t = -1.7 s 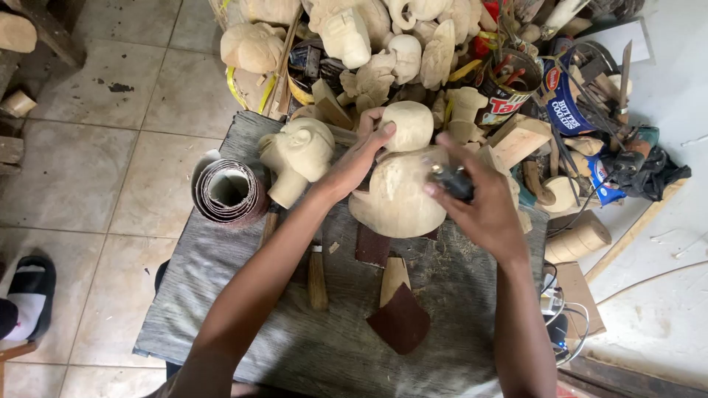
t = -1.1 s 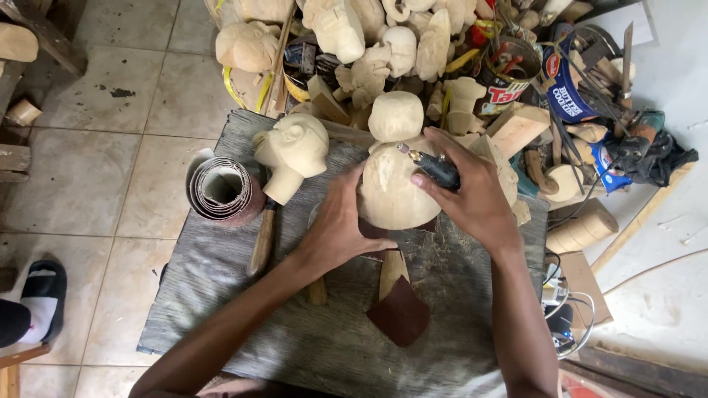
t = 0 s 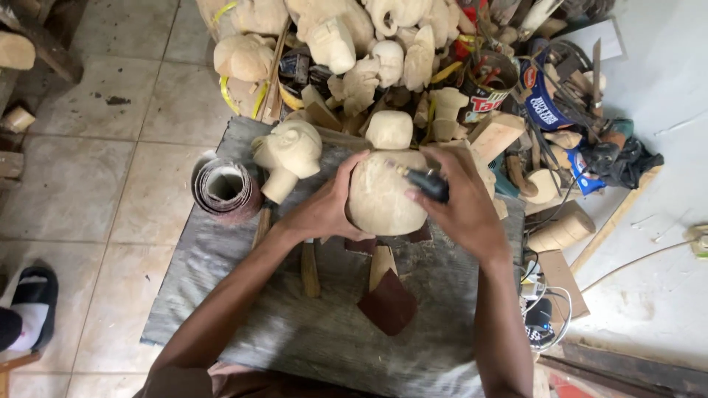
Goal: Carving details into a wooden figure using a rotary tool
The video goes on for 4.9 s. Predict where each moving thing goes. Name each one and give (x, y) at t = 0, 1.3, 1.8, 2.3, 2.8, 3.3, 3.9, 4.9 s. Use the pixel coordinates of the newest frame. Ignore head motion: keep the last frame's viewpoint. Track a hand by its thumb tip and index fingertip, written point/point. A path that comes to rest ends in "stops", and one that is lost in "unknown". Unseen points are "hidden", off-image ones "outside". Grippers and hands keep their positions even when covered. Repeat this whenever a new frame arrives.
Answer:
black rotary tool: (429, 184) (452, 180) (439, 187) (438, 193) (438, 193) (437, 191) (439, 193) (437, 197)
left hand: (375, 243)/(368, 150) (366, 249)/(376, 151) (367, 250)/(377, 154) (365, 247)/(375, 154) (364, 247)/(374, 157) stops
right hand: (410, 196)/(422, 151) (446, 194)/(450, 172) (431, 191)/(420, 168) (435, 199)/(418, 181) (435, 195)/(416, 180) (433, 194)/(417, 175) (433, 196)/(419, 178) (434, 204)/(417, 189)

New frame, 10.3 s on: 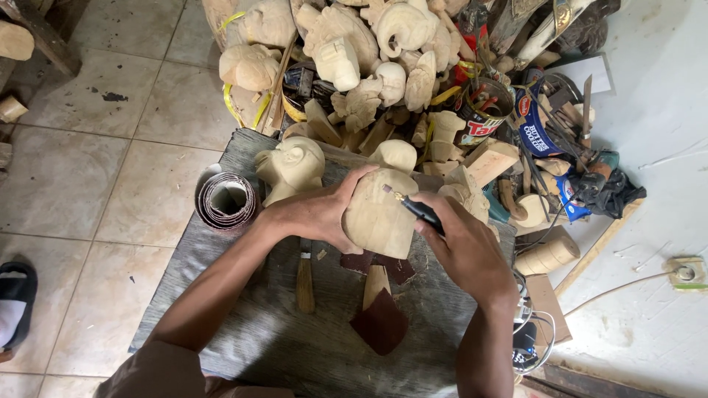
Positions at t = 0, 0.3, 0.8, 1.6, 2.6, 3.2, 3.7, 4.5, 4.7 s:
black rotary tool: (427, 217) (424, 210) (426, 213) (428, 220) (430, 209) (441, 200) (440, 203) (436, 212) (438, 209)
left hand: (362, 261)/(379, 167) (363, 263)/(381, 168) (360, 264)/(378, 170) (358, 261)/(376, 169) (358, 262)/(377, 172) (371, 273)/(390, 172) stops
right hand: (416, 222)/(411, 200) (417, 213)/(407, 193) (422, 217)/(408, 201) (421, 224)/(406, 212) (421, 214)/(408, 201) (431, 203)/(416, 187) (433, 210)/(418, 197) (427, 217)/(414, 203) (429, 211)/(416, 196)

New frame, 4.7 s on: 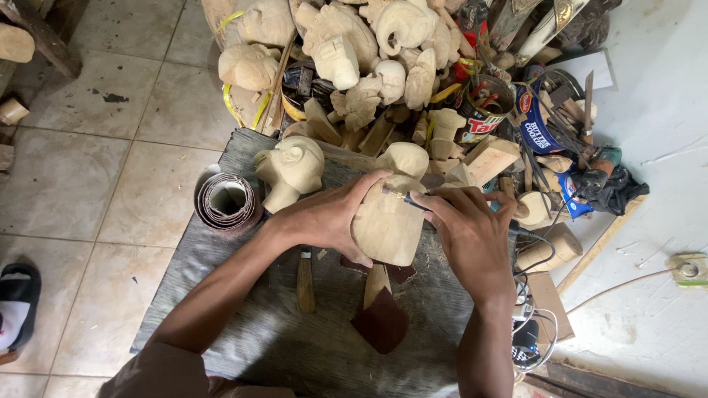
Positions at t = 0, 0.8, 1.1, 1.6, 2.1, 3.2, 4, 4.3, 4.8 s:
black rotary tool: (437, 208) (434, 214) (432, 214) (436, 210) (432, 216) (450, 185) (423, 197) (425, 198) (423, 204)
left hand: (372, 275)/(391, 171) (370, 275)/(387, 170) (372, 274)/(389, 169) (371, 272)/(390, 172) (373, 272)/(389, 170) (363, 265)/(384, 162) stops
right hand: (428, 210)/(415, 195) (422, 220)/(407, 207) (422, 218)/(406, 211) (426, 215)/(415, 201) (423, 223)/(409, 215) (444, 199)/(441, 163) (418, 199)/(404, 180) (421, 201)/(407, 184) (422, 207)/(406, 192)

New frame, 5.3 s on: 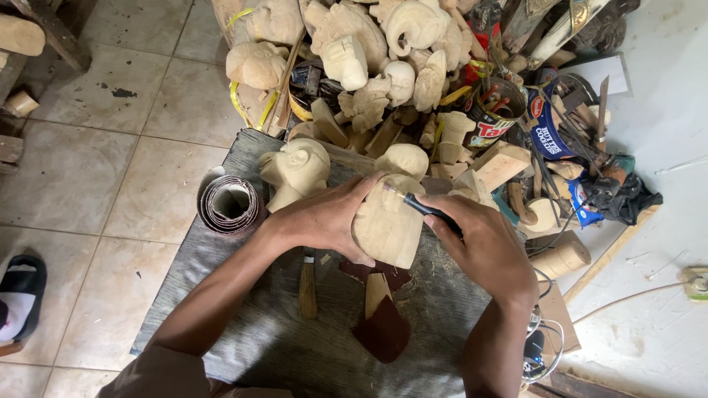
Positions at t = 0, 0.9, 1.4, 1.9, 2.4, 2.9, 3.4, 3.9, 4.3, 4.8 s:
right hand: (432, 220)/(417, 205) (428, 220)/(412, 203) (434, 209)/(420, 187) (428, 213)/(418, 202) (429, 225)/(413, 216) (430, 219)/(416, 213) (429, 226)/(417, 222) (434, 223)/(420, 216) (435, 217)/(426, 196) (433, 218)/(422, 212)

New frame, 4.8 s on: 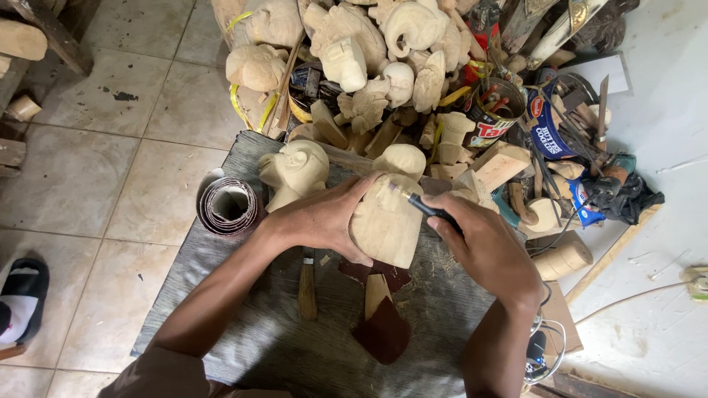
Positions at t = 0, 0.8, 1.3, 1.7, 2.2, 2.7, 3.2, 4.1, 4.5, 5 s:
right hand: (432, 217)/(421, 212) (429, 225)/(416, 221) (427, 226)/(416, 220) (426, 216)/(416, 209) (427, 220)/(415, 208) (433, 212)/(425, 200) (436, 210)/(425, 195) (431, 211)/(422, 201) (428, 209)/(420, 196) (428, 215)/(415, 204)

